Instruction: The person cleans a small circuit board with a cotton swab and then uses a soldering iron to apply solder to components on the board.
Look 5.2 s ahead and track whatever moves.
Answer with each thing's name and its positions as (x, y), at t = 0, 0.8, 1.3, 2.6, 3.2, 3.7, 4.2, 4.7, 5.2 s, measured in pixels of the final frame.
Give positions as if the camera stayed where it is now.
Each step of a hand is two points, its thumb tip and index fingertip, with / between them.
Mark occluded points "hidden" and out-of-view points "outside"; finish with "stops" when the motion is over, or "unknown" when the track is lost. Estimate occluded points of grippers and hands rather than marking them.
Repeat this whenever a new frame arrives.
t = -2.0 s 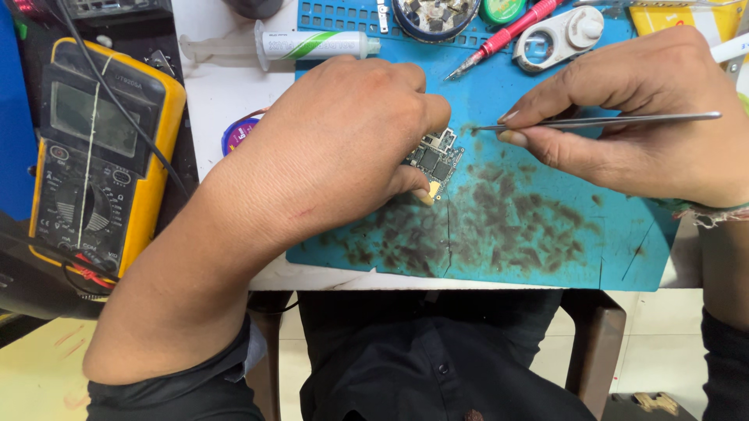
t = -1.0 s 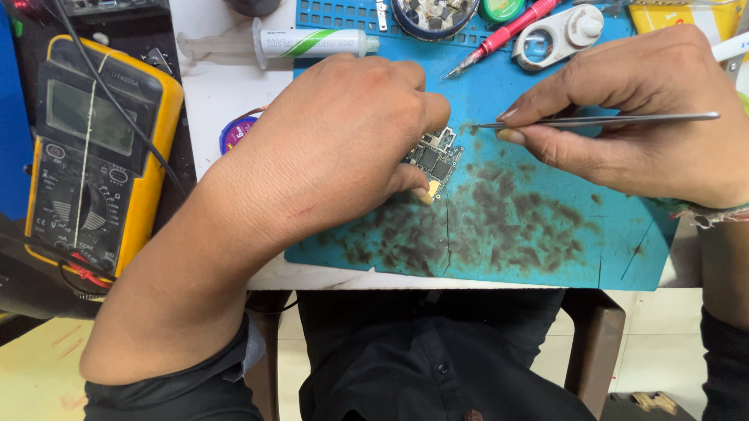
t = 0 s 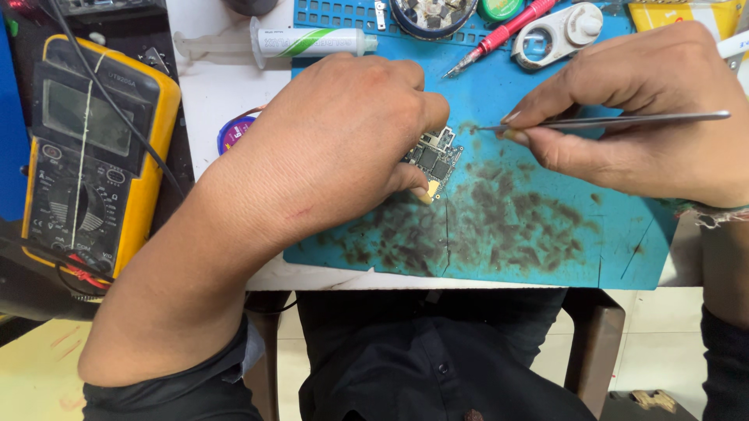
metal tweezers: (604, 122) (592, 156) (564, 179) (566, 172) (563, 181) (558, 181) (568, 172) (573, 167) (562, 168)
small circuit board: (429, 160) (430, 165) (432, 164) (431, 163) (429, 163) (428, 162) (424, 162) (414, 165) (416, 161)
left hand: (413, 185)/(413, 129) (419, 189)/(410, 123) (419, 188)/(413, 120) (419, 188)/(414, 117) (419, 191)/(413, 117) (419, 192)/(413, 117) (420, 186)/(411, 116) (430, 68)/outside (421, 189)/(413, 105)
right hand: (527, 140)/(520, 116) (515, 156)/(516, 141) (503, 178)/(506, 161) (503, 168)/(507, 149) (505, 179)/(505, 163) (503, 182)/(501, 165) (501, 169)/(511, 145) (502, 165)/(524, 139) (504, 161)/(518, 136)

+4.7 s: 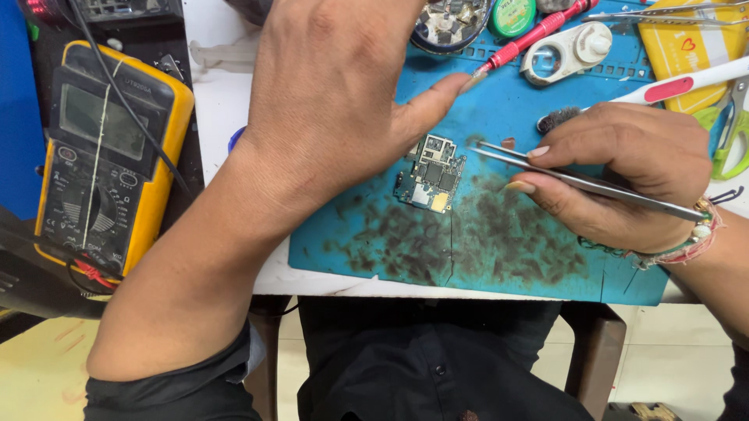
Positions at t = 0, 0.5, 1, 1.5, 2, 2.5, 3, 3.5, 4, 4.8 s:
metal tweezers: (590, 184) (579, 184) (565, 193) (580, 189) (563, 191) (565, 191) (564, 190) (564, 187) (568, 188) (573, 189)
left hand: (453, 83)/(430, 7) (438, 198)/(435, 118) (427, 201)/(425, 127) (423, 206)/(429, 134) (427, 206)/(430, 132) stops
right hand: (518, 179)/(541, 154) (521, 175)/(536, 151) (519, 189)/(523, 165) (526, 188)/(531, 171) (520, 199)/(513, 173) (521, 196)/(522, 179) (522, 196)/(523, 179) stops

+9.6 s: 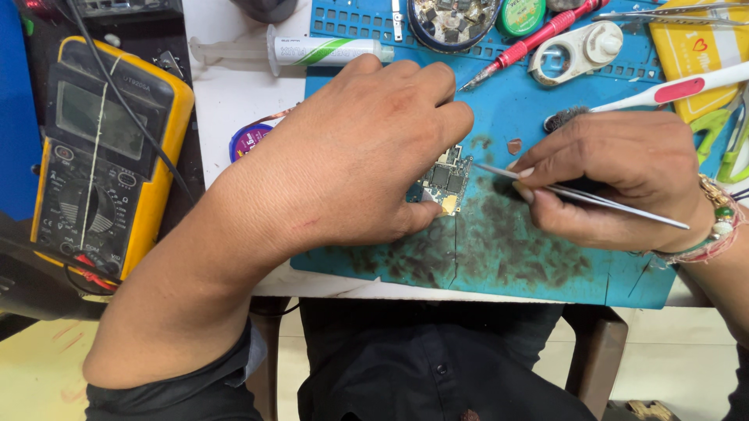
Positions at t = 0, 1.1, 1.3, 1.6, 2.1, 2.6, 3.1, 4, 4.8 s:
metal tweezers: (580, 194) (602, 180) (619, 164) (619, 157) (615, 161) (630, 159) (642, 151) (641, 139) (629, 151)
small circuit board: (441, 178) (469, 151) stops
round blue tin of scrap chips: (453, 16) (453, 16) (478, 35) (524, 78) (527, 88) (527, 94) (527, 96) (529, 107) (419, 30)
right hand: (532, 192)/(535, 179) (544, 162)/(567, 145) (568, 155)/(588, 132) (571, 143)/(585, 125) (568, 145)/(575, 129) (581, 148)/(608, 129) (587, 136)/(615, 115) (581, 124)/(620, 101) (580, 149)/(604, 122)

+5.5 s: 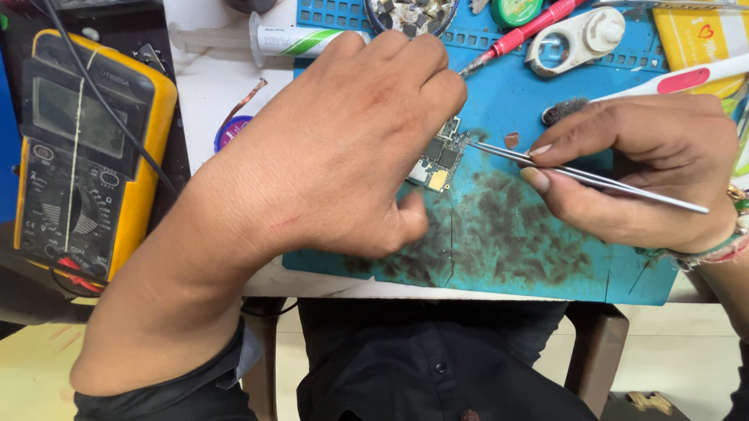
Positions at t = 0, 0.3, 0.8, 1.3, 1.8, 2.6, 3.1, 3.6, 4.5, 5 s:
metal tweezers: (589, 177) (595, 173) (578, 176) (575, 178) (577, 179) (653, 95) (581, 135) (558, 166) stops
right hand: (537, 171)/(546, 150) (538, 171)/(546, 155) (528, 171)/(539, 155) (528, 174)/(539, 159) (529, 178)/(539, 163) (601, 139)/(613, 102) (563, 142)/(564, 114) (521, 170)/(520, 143) stops

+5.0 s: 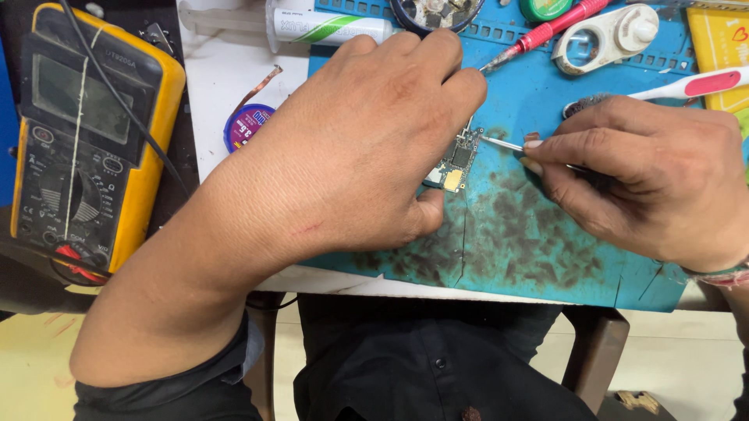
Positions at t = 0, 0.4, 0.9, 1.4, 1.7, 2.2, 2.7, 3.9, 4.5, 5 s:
metal tweezers: (573, 168) (573, 172) (591, 162) (576, 167) (576, 165) (580, 168) (579, 164) (577, 163) (558, 153) (557, 158)
right hand: (542, 169)/(537, 148) (543, 174)/(532, 152) (556, 161)/(557, 138) (547, 169)/(543, 146) (537, 161)/(541, 143) (540, 167)/(547, 150) (550, 173)/(550, 149) (550, 166)/(543, 148) (570, 169)/(533, 136) (579, 173)/(535, 141)

